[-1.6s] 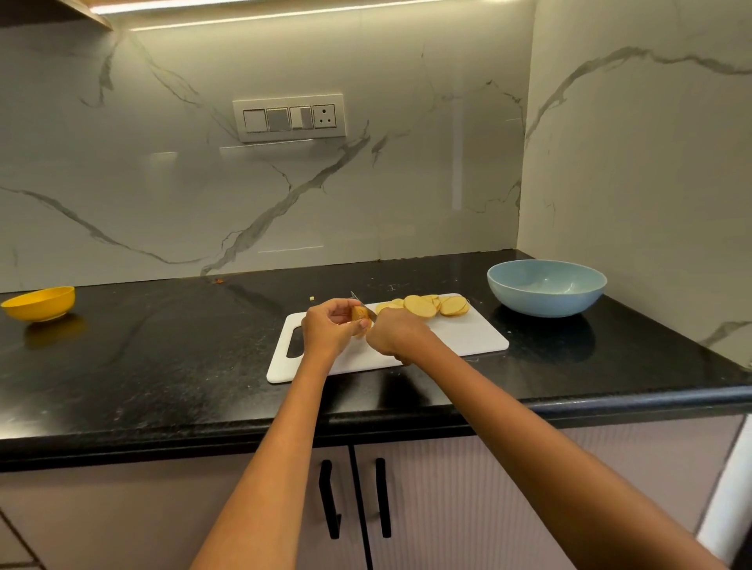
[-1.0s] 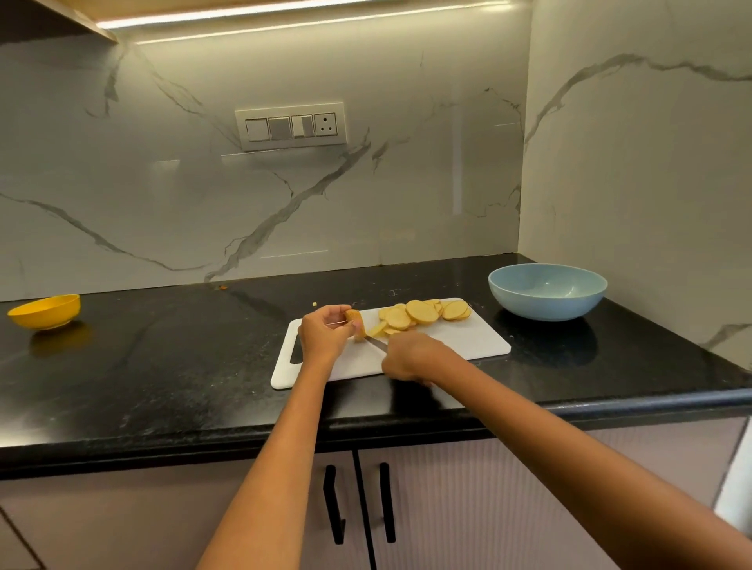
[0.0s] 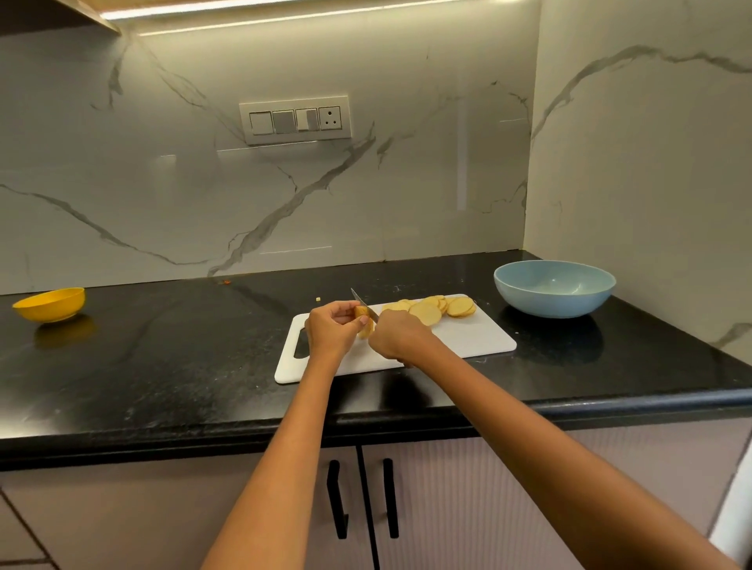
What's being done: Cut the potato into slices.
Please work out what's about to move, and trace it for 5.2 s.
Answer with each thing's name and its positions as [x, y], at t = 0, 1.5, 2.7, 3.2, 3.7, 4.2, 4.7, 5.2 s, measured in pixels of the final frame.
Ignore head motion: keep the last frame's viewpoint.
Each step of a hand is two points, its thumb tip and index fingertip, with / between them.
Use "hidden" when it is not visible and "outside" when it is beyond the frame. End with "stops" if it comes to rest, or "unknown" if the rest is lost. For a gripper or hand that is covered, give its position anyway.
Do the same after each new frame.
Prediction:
knife with red handle: [370, 311] [377, 310] [374, 315] [371, 317] [378, 327] [390, 340] [378, 309] [370, 307]
right hand: [379, 331]/[384, 334] [388, 330]/[394, 334] [387, 335]/[391, 341] [376, 335]/[383, 340] [385, 340]/[390, 338] [408, 350]/[417, 361] [393, 326]/[398, 335] [383, 322]/[391, 322]

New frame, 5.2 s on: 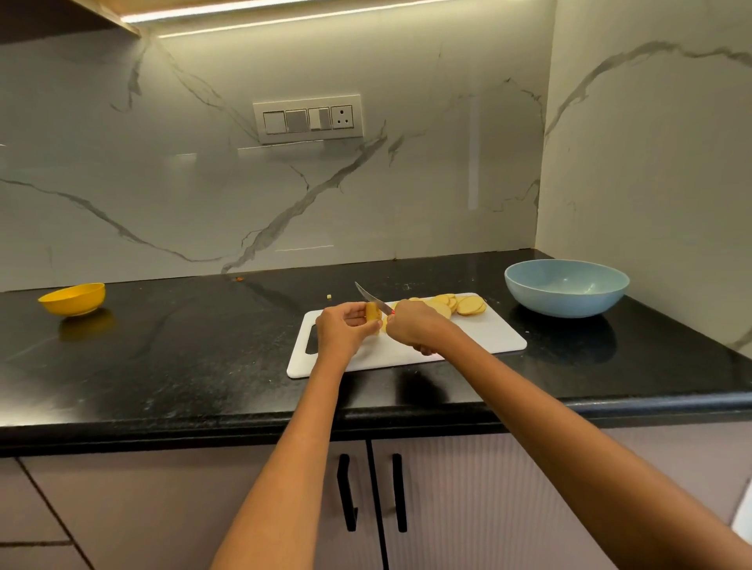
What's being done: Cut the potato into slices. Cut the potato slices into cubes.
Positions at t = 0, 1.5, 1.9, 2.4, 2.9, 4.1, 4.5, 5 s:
knife with red handle: [381, 304] [381, 312] [386, 320] [396, 333] [461, 254] [490, 260] [488, 248] [474, 242]
potato piece: [372, 314] [371, 318] [373, 317] [365, 317] [376, 320] hidden [395, 321] [396, 321]
pile of potato slices: [442, 306] [442, 306] [442, 306] [442, 306] [430, 309] [471, 309] [448, 309] [448, 309]
left hand: [380, 322]/[368, 307] [374, 311]/[364, 301] [375, 311]/[362, 300] [362, 305]/[355, 301] [396, 333]/[377, 301] [461, 326]/[454, 295] [395, 304]/[393, 286] [413, 326]/[402, 306]
right hand: [393, 319]/[401, 320] [391, 327]/[398, 332] [392, 332]/[403, 338] [417, 337]/[430, 355] [463, 270]/[460, 290] [491, 272]/[480, 285] [489, 260]/[482, 279] [477, 258]/[475, 276]

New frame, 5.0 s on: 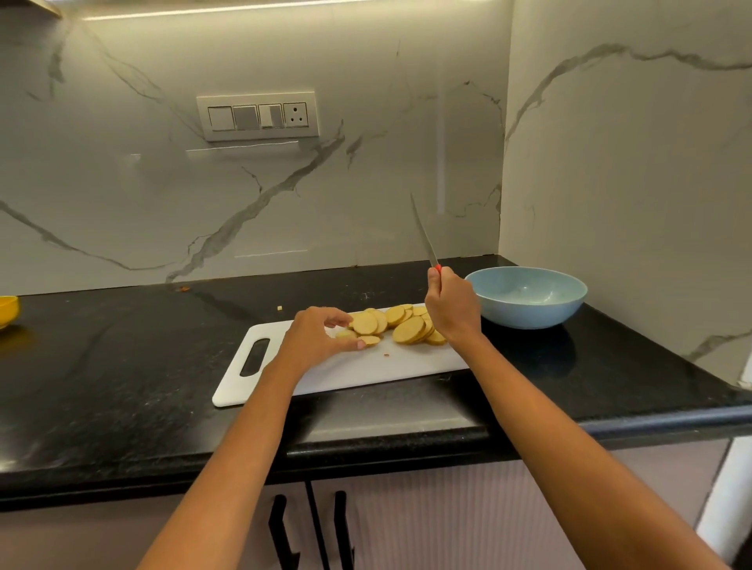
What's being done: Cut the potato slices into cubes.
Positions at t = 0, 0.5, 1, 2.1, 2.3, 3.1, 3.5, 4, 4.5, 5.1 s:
knife with red handle: [429, 249] [428, 251] [371, 279] [336, 336] [335, 336] [334, 336] [332, 344] [325, 340] [321, 340] [328, 338]
potato piece: [347, 336] [350, 335] [340, 344] [331, 343] [332, 343] [323, 342] [314, 337] [318, 340] stops
left hand: [364, 342]/[354, 319] [352, 338]/[359, 333] [341, 328]/[327, 324] [328, 342]/[326, 342] [332, 339]/[328, 340] [319, 343]/[323, 334] [306, 332]/[307, 323] [315, 336]/[312, 328] stops
right hand: [433, 267]/[431, 286] [432, 270]/[431, 289] [381, 295]/[384, 311] [354, 351]/[355, 352] [353, 350]/[354, 353] [345, 351]/[347, 353] [343, 359]/[346, 357] [336, 356]/[338, 353] [327, 355]/[328, 348] [341, 359]/[342, 349]

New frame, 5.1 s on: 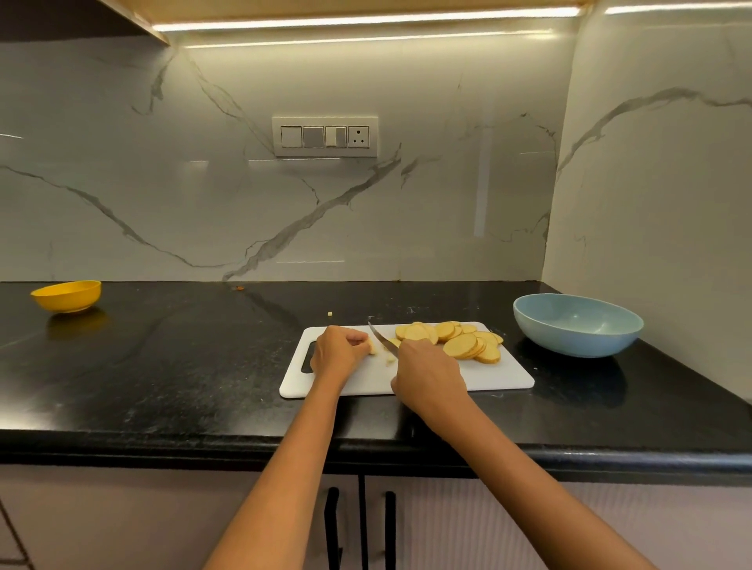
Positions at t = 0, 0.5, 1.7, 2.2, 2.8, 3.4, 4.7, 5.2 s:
knife with red handle: [389, 344] [378, 348] [394, 361] [407, 296] [413, 297] [411, 300] [404, 305] [399, 326]
left hand: [368, 341]/[368, 336] [366, 340]/[366, 337] [366, 343]/[365, 342] [381, 334]/[362, 325] [359, 346]/[379, 333] [378, 347]/[381, 336] [386, 353]/[384, 346] [371, 352]/[378, 345]
right hand: [400, 365]/[400, 356] [387, 367]/[387, 357] [405, 382]/[405, 369] [420, 313]/[417, 318] [427, 315]/[425, 317] [423, 316]/[420, 316] [418, 319]/[416, 320] [418, 340]/[410, 339]

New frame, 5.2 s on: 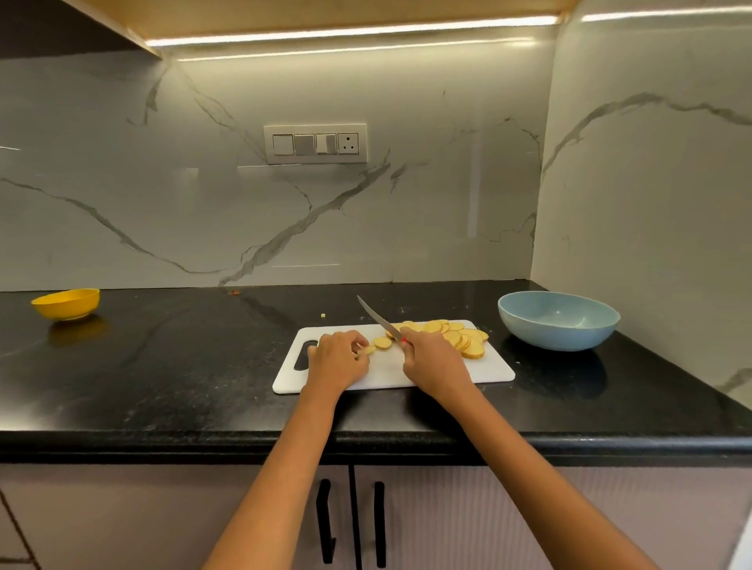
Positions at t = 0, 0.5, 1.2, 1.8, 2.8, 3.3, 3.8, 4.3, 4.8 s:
knife with red handle: [387, 324] [399, 356] [395, 363] [393, 363] [388, 346] [383, 350] stops
potato piece: [365, 350] [383, 356] [381, 358] [374, 359] [360, 356] [358, 356] [358, 356] [365, 357] [366, 355]
left hand: [361, 350]/[368, 344] [381, 357]/[380, 355] [382, 354]/[381, 354] [376, 358]/[376, 357] [323, 348]/[344, 330] [352, 352]/[346, 343] [349, 348]/[350, 344] [362, 355]/[365, 354] [361, 352]/[358, 346]
right hand: [404, 338]/[398, 337] [414, 373]/[412, 371] [402, 378]/[403, 367] [400, 387]/[402, 376] [402, 371]/[399, 368] [397, 370]/[395, 367] [392, 372]/[394, 368] stops

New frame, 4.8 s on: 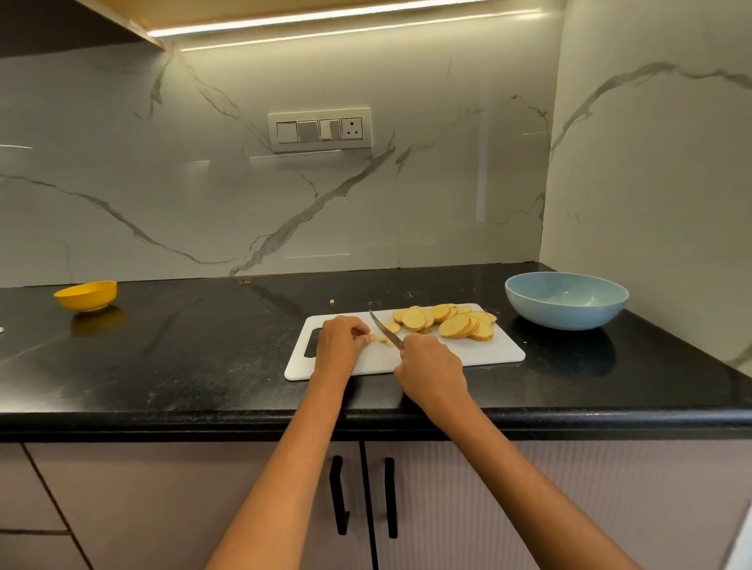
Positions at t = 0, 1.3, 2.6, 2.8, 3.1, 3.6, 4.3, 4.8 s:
knife with red handle: [390, 335] [378, 343] [385, 333] [385, 327] [385, 336] [396, 309] [378, 259] [390, 244]
potato piece: [374, 337] [375, 340] [377, 337] [377, 337] [377, 337] [377, 337] [364, 328] [355, 322]
left hand: [369, 335]/[366, 330] [366, 337]/[366, 333] [354, 335]/[358, 332] [332, 328]/[356, 308] [348, 340]/[378, 293] [355, 330]/[332, 301] [373, 321]/[365, 318] [346, 333]/[347, 320]
right hand: [400, 356]/[402, 353] [388, 365]/[389, 356] [401, 353]/[396, 332] [411, 345]/[398, 314] [409, 347]/[394, 317] [420, 328]/[412, 315] [395, 272]/[388, 253] [408, 260]/[405, 248]

